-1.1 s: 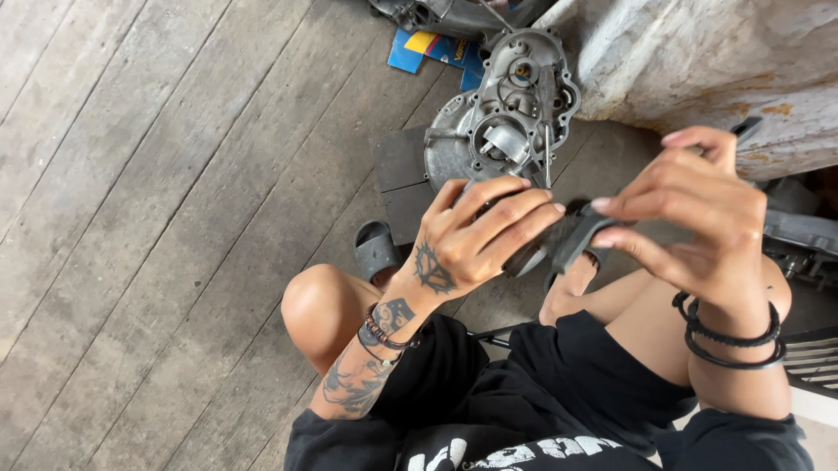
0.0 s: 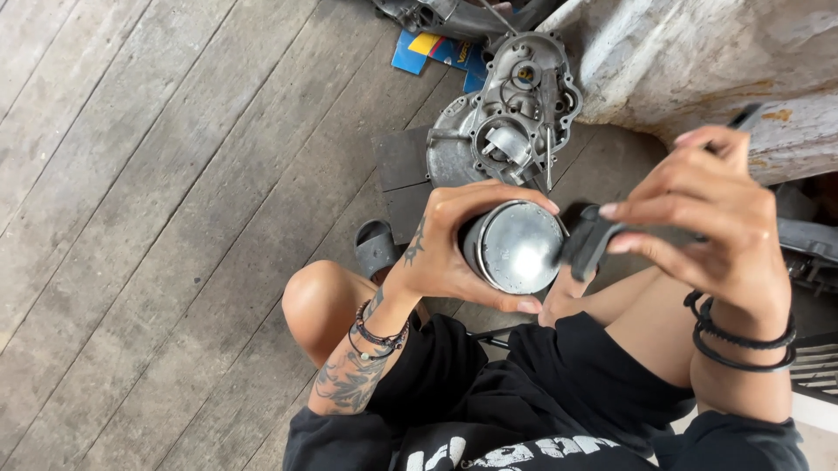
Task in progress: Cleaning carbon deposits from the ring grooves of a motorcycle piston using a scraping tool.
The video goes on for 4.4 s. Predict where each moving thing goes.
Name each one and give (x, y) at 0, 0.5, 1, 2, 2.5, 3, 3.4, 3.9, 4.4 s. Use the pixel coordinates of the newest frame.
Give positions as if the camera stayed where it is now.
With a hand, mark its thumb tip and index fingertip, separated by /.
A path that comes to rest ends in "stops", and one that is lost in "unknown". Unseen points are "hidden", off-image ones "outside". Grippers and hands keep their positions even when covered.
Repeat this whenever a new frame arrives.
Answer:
silver metal piston: (515, 246) (516, 241) (515, 236) (513, 223) (511, 216) (510, 212) (510, 204) stops
gray long-handled wire brush: (659, 190) (653, 194) (657, 192) (634, 210) (629, 207) (635, 201) (626, 209) (642, 198) (651, 190)
left hand: (543, 313)/(546, 209) (538, 320)/(546, 206) (541, 316)/(541, 198) (551, 242)/(514, 180) (548, 221)/(509, 174) (549, 206)/(509, 169) (539, 198)/(510, 163) (511, 196)/(504, 154) (534, 197)/(511, 161)
right hand: (606, 249)/(613, 220) (597, 257)/(603, 231) (593, 246)/(603, 224) (560, 265)/(569, 246) (558, 260)/(565, 241) (558, 256)/(569, 229) (544, 245)/(555, 230) (548, 229)/(567, 217) (565, 215)/(582, 207)

